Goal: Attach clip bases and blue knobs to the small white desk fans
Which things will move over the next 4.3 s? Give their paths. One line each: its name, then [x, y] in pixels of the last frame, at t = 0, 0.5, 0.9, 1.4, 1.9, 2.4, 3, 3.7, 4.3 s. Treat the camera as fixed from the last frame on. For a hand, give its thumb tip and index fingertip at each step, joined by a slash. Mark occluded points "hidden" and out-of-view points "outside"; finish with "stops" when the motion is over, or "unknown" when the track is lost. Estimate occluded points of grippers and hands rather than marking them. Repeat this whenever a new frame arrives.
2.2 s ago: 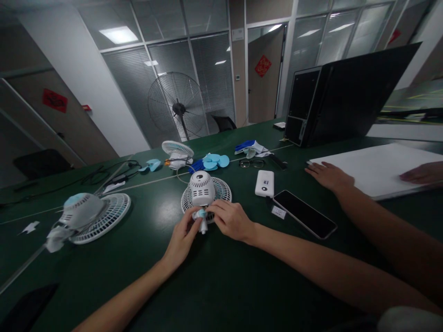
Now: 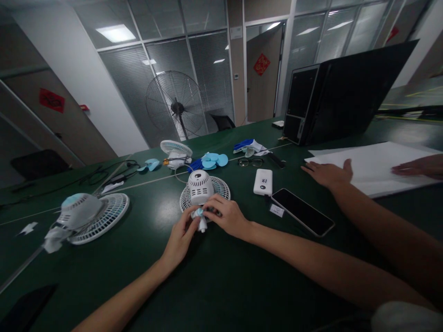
right hand: [205, 214]/[203, 210] [207, 219]/[199, 210] [201, 211]/[204, 218] [200, 210]/[203, 219] [203, 213]/[202, 211] [199, 211]/[203, 219] [200, 217]/[201, 211] [206, 214]/[196, 208] [201, 212]/[200, 211]

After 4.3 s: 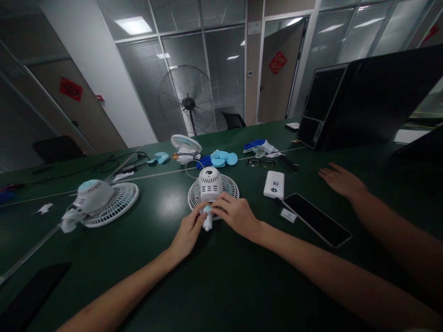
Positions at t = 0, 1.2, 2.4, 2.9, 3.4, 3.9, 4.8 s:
small white desk fan with blue knob: [212, 189] [206, 193] [201, 197] [202, 196] [203, 194] [203, 194] [177, 180]
left hand: [206, 214]/[210, 205] [198, 216]/[205, 206] [189, 219]/[197, 208] [191, 218]/[199, 207] [192, 218]/[200, 206] [193, 218]/[200, 206] [167, 192]/[168, 186]
right hand: [213, 210]/[211, 208] [203, 211]/[206, 216] [198, 216]/[200, 214] [202, 216]/[200, 213] [201, 217]/[199, 212] [200, 218]/[201, 211] [207, 209]/[214, 218]

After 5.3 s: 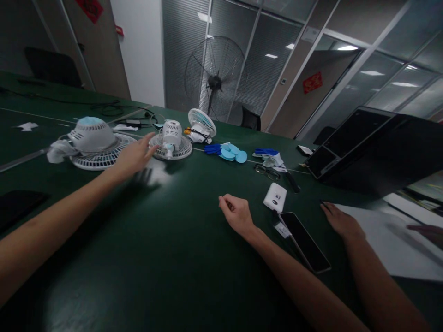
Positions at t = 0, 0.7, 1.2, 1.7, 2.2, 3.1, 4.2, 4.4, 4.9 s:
small white desk fan with blue motor cap: [97, 143] [106, 144] [110, 143] [109, 144] [111, 148] [219, 181] stops
left hand: [159, 145]/[151, 136] [104, 158]/[97, 144] [110, 165]/[115, 151] [123, 160]/[121, 148] [119, 160]/[112, 155] [220, 193]/[221, 193] [196, 199]/[203, 193] [209, 214]/[209, 195] [212, 211]/[210, 192]
right hand: [221, 199]/[222, 209] [224, 197]/[225, 208] [224, 199]/[225, 210] [222, 200]/[225, 211] [222, 200]/[224, 210] [214, 222]/[216, 220] [219, 200]/[221, 196] stops

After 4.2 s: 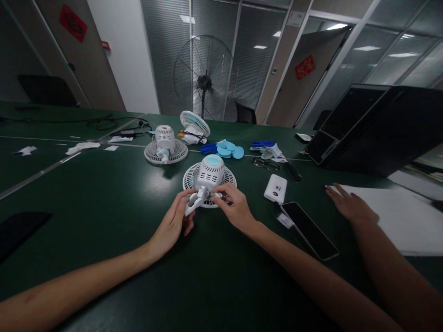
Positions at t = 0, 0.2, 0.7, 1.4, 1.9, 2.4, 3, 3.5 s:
left hand: [188, 200]/[196, 193] [202, 214]/[202, 195] [205, 211]/[204, 192] stops

